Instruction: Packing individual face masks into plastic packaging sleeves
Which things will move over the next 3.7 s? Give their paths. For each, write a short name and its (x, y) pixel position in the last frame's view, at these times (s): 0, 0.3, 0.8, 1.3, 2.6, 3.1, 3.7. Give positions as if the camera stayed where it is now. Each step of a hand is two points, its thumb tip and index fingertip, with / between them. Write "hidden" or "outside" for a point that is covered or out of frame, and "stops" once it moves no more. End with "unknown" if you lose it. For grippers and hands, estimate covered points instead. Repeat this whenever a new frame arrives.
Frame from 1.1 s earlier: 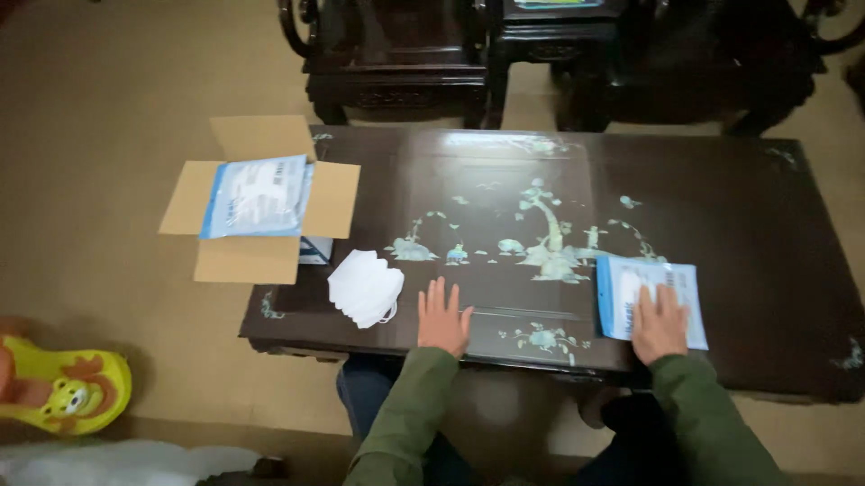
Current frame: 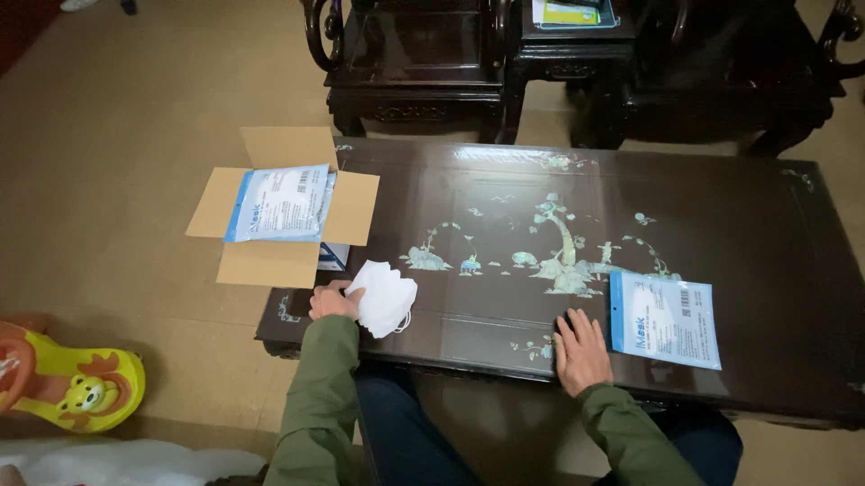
white folded face mask: (377, 297) (376, 294) (460, 322) (520, 331) (512, 329) (496, 334) (533, 337)
blue and white plastic packaging sleeve: (664, 319) (664, 319) (664, 319) (664, 319) (664, 319) (660, 316) (588, 317)
left hand: (364, 290)/(348, 286) (355, 285)/(346, 283) (441, 307)/(442, 307) (503, 322)/(508, 312) (518, 323)/(515, 321) (504, 327)/(493, 324) (538, 326)/(531, 327)
right hand: (555, 338)/(557, 319) (554, 336)/(557, 319) (558, 312)/(550, 299) (531, 315)/(530, 320) (525, 334)/(527, 338) (605, 319)/(629, 316) (559, 341)/(564, 341)

